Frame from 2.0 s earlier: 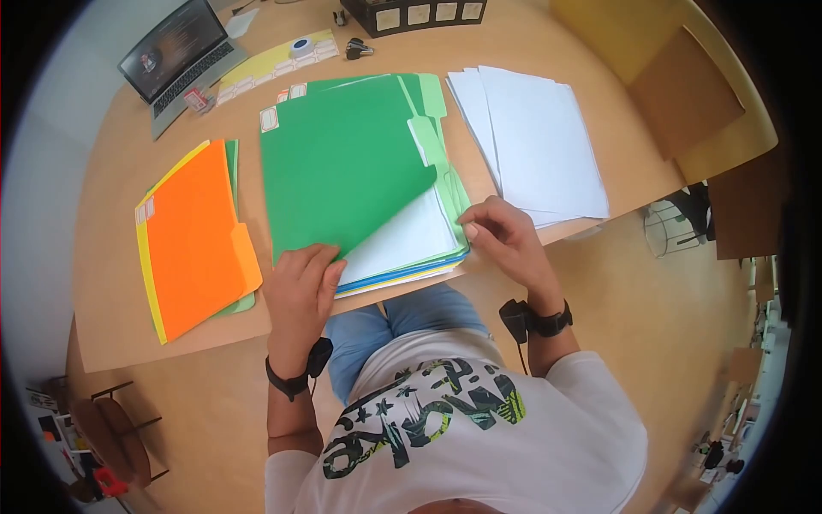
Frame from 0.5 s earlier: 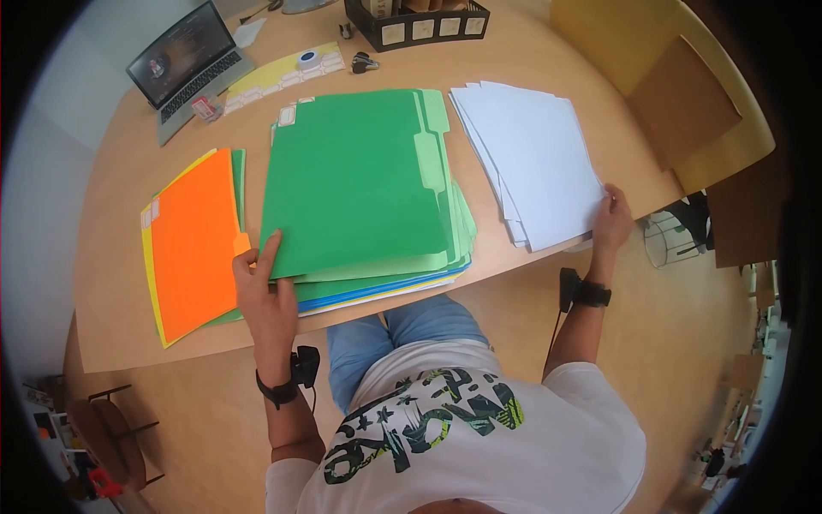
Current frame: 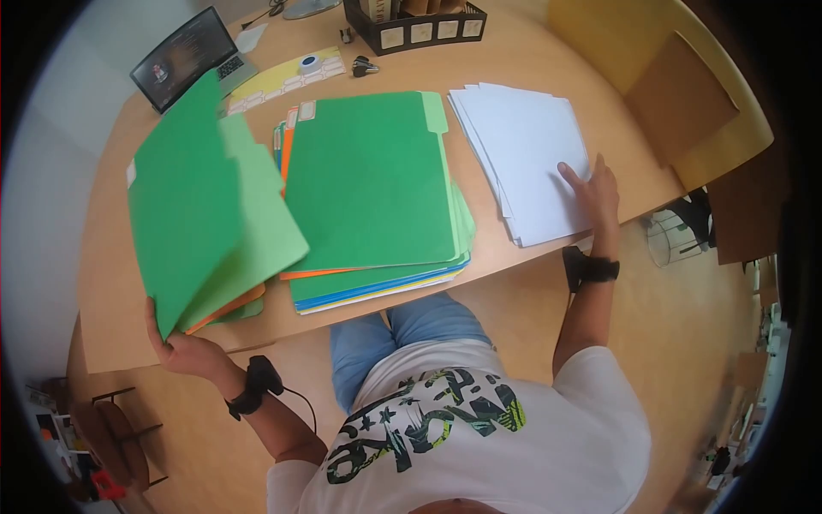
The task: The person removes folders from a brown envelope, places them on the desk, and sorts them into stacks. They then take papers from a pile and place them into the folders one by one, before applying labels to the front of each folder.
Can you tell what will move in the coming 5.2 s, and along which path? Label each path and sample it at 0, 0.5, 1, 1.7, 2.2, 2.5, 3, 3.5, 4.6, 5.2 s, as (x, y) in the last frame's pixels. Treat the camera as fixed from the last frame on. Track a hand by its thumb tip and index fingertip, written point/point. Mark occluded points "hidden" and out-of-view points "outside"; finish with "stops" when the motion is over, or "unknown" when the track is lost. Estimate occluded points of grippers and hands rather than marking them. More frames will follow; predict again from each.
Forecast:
green folder: (205, 212) (196, 246) (196, 246) (196, 246) (196, 246) (196, 246) (196, 246) (196, 246) hidden hidden
green folder: (372, 180) (372, 180) (372, 180) (372, 181) (372, 183) (376, 187) (371, 177) (333, 201) (197, 247) (197, 247)
orange folder: (288, 154) (288, 154) (288, 154) (288, 154) (288, 154) (288, 154) (288, 154) (288, 154) (288, 154) (356, 176)
white paper sheet: hidden hidden hidden hidden (422, 238) (416, 263) (461, 204) (546, 166) (541, 158) (541, 158)
left hand: (166, 321)/(153, 297) (167, 330)/(142, 315) (344, 277)/(320, 234) (327, 269)/(322, 257) (333, 283)/(319, 264) (335, 290)/(318, 251) (299, 277)/(301, 235) (235, 278)/(241, 250) (262, 296)/(238, 269) (321, 279)/(303, 255)
right hand: (561, 168)/(596, 157) (560, 179)/(581, 151) (499, 218)/(499, 174) (478, 222)/(469, 211) (467, 172)/(440, 208) (453, 194)/(436, 200) (478, 203)/(470, 177) (608, 194)/(604, 176) (463, 201)/(461, 186) (468, 222)/(457, 202)

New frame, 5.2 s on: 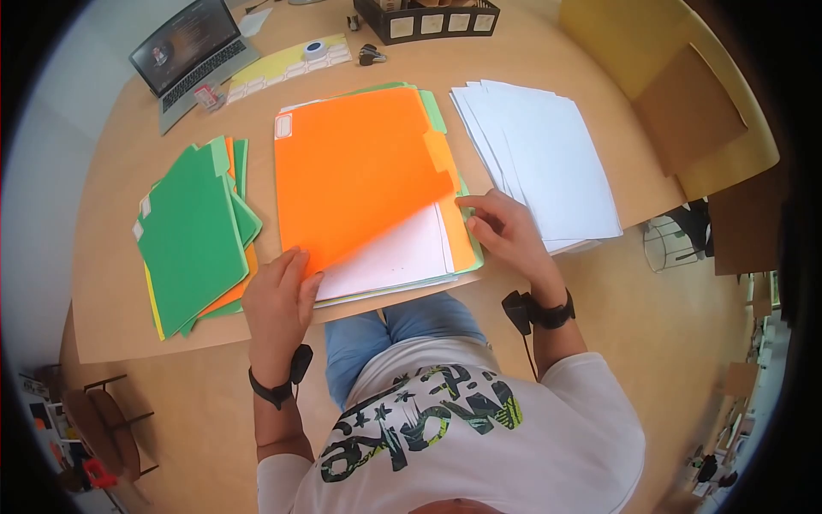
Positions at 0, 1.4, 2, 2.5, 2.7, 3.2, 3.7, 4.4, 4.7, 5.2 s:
orange folder: (363, 176) (357, 205) (193, 238) stops
green folder: (374, 279) (374, 279) (374, 279) (362, 198) (367, 198) (365, 187) (355, 176) (361, 183) (371, 196) (353, 203)
white paper sheet: (398, 254) (542, 162) (547, 164) (547, 164) (547, 164) (547, 164) (547, 164) (547, 164) hidden hidden
white paper sheet: hidden hidden hidden hidden hidden (414, 259) (386, 247) (466, 198) (544, 174) (542, 168)
left hand: (319, 277)/(301, 252) (273, 307)/(285, 273) (154, 327)/(152, 308) (180, 321)/(171, 299) (315, 296)/(292, 258) (325, 285)/(306, 257) (297, 276)/(296, 264) (288, 290)/(291, 267) (273, 289)/(272, 261) (255, 293)/(262, 265)
right hand: (473, 224)/(463, 203) (603, 185)/(605, 183) (479, 218)/(479, 204) (463, 226)/(467, 202) (464, 226)/(464, 202) (467, 228)/(460, 209) (428, 227)/(459, 232) (508, 186)/(512, 162) (597, 191)/(601, 174) (600, 195)/(601, 185)

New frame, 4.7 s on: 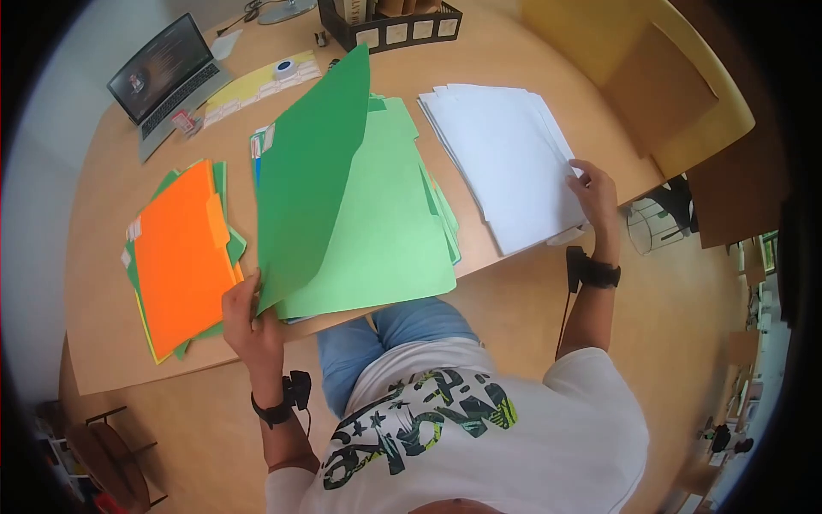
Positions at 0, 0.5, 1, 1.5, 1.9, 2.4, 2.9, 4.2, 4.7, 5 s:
green folder: (347, 206) (330, 214) (180, 261) (187, 260) (187, 260) (187, 260) (187, 260) (187, 260) hidden hidden
green folder: hidden (356, 204) (356, 204) (356, 204) (356, 204) (342, 190) (325, 183) (341, 200) (189, 253) (189, 255)
blue folder: hidden hidden hidden hidden hidden hidden hidden (438, 204) (438, 204) (350, 210)
white paper sheet: hidden hidden hidden hidden hidden (382, 252) (367, 241) (508, 156) stops
left hand: (260, 303)/(256, 275) (242, 308)/(247, 280) (147, 352)/(143, 326) (310, 320)/(281, 283) (339, 305)/(312, 275) (299, 294)/(296, 287) (296, 298)/(292, 290) (278, 301)/(269, 259) (156, 334)/(147, 311) (165, 344)/(156, 319)
right hand: (569, 179)/(571, 161) (573, 182)/(573, 173) (571, 177)/(571, 167) (568, 175)/(565, 163) (573, 161)/(570, 149) (440, 229)/(448, 229) (407, 227)/(434, 175) (564, 178)/(570, 166) (479, 208)/(476, 190) (454, 219)/(454, 202)

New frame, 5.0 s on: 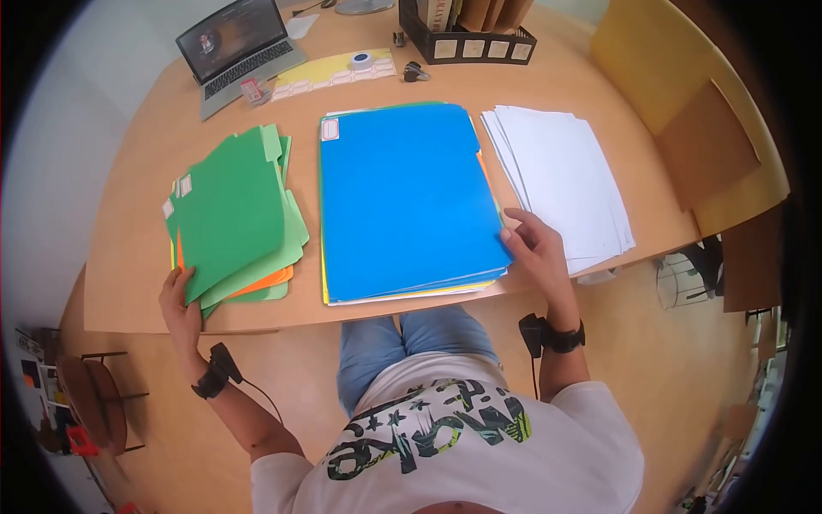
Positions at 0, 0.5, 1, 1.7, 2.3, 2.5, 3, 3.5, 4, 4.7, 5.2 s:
blue folder: (408, 203) (414, 201) (408, 184) (373, 169) (361, 182) (388, 174) (389, 191) (226, 213) stops
blue folder: hidden hidden hidden (464, 277) (464, 277) (464, 277) (464, 277) (464, 277) (464, 277) (418, 190) (408, 186)
white paper sheet: hidden hidden (439, 255) (423, 218) (439, 177) (502, 191) (564, 177) stops
left hand: (189, 296)/(187, 269) (364, 306)/(334, 248) (369, 265)/(364, 253) (341, 272)/(339, 258) (339, 274)/(337, 257) (345, 274)/(346, 248) (306, 267)/(311, 238) (177, 287)/(177, 270) (275, 298)/(267, 270) (355, 274)/(354, 264) (351, 281)/(352, 268)
right hand: (503, 232)/(505, 216) (506, 241)/(501, 218) (513, 225)/(502, 201) (470, 233)/(490, 209) (495, 209)/(508, 191) (559, 195)/(556, 187) (616, 221)/(620, 216) (600, 211)/(606, 198) (508, 226)/(503, 217) (498, 233)/(498, 223) (460, 246)/(484, 237)

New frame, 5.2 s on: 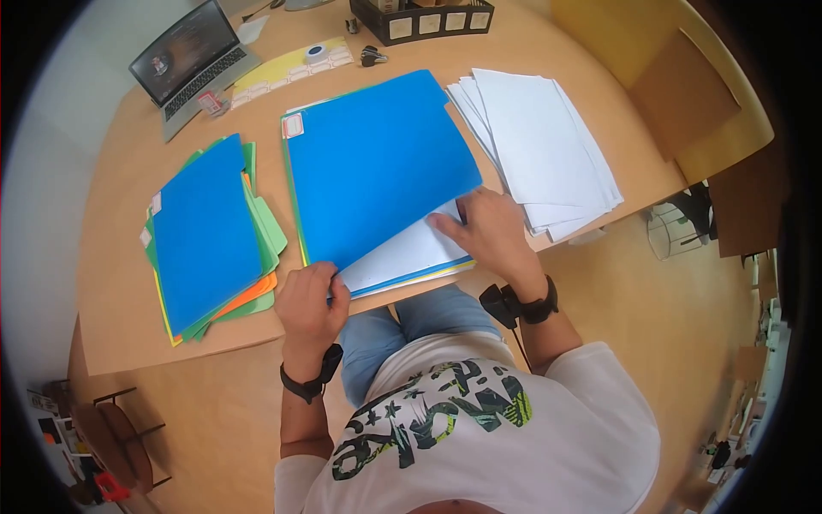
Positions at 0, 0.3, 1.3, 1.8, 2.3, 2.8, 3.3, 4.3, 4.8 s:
blue folder: (376, 171) (381, 177) (220, 219) (207, 235) stops
blue folder: hidden hidden (387, 191) (387, 191) (389, 189) (393, 192) (385, 186) (370, 169) (375, 177)
white paper sheet: (411, 251) (479, 159) (543, 140) stops
left hand: (335, 279)/(333, 265) (335, 278)/(338, 243) (171, 308)/(163, 285) (192, 330)/(181, 299) (373, 286)/(346, 246) (377, 291)/(349, 244) (370, 278)/(365, 260) (343, 264)/(343, 247) (340, 269)/(342, 242)
right hand: (441, 224)/(465, 212) (505, 187)/(510, 184) (566, 168)/(568, 155) (493, 208)/(486, 202) (495, 215)/(484, 203) (492, 221)/(484, 225) (495, 208)/(476, 206) (467, 224)/(467, 220) (474, 215)/(478, 226)

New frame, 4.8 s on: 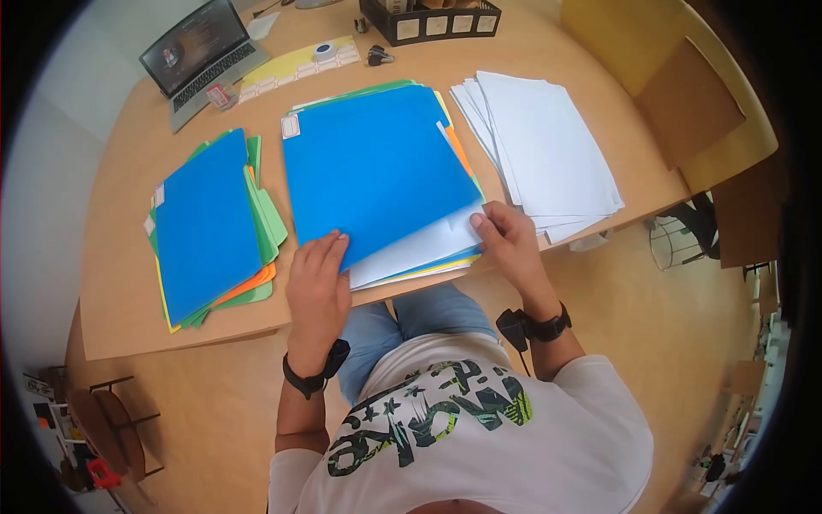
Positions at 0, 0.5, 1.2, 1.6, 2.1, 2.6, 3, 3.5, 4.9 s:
blue folder: (376, 176) (347, 182) (195, 199) (204, 228) (209, 229) (209, 229) (209, 229) (209, 229) hidden
blue folder: hidden (384, 185) (384, 185) (384, 185) (384, 185) (390, 185) (390, 184) (391, 182) (207, 225)
white paper sheet: (424, 244) (474, 142) (545, 143) (544, 141) (544, 141) (544, 141) (544, 141) (544, 141) hidden
white paper sheet: hidden hidden hidden hidden hidden hidden hidden (447, 254) (541, 145)
left hand: (338, 265)/(341, 239) (288, 251)/(279, 231) (147, 297)/(140, 273) (176, 327)/(177, 298) (380, 284)/(362, 241) (375, 276)/(363, 245) (372, 275)/(361, 246) (389, 274)/(364, 225) (169, 317)/(169, 285)
right hand: (473, 218)/(476, 228) (562, 184)/(557, 184) (612, 188)/(620, 181) (563, 179)/(559, 169) (492, 211)/(486, 204) (497, 210)/(488, 205) (496, 216)/(484, 227) (462, 219)/(467, 209) (606, 178)/(611, 165)

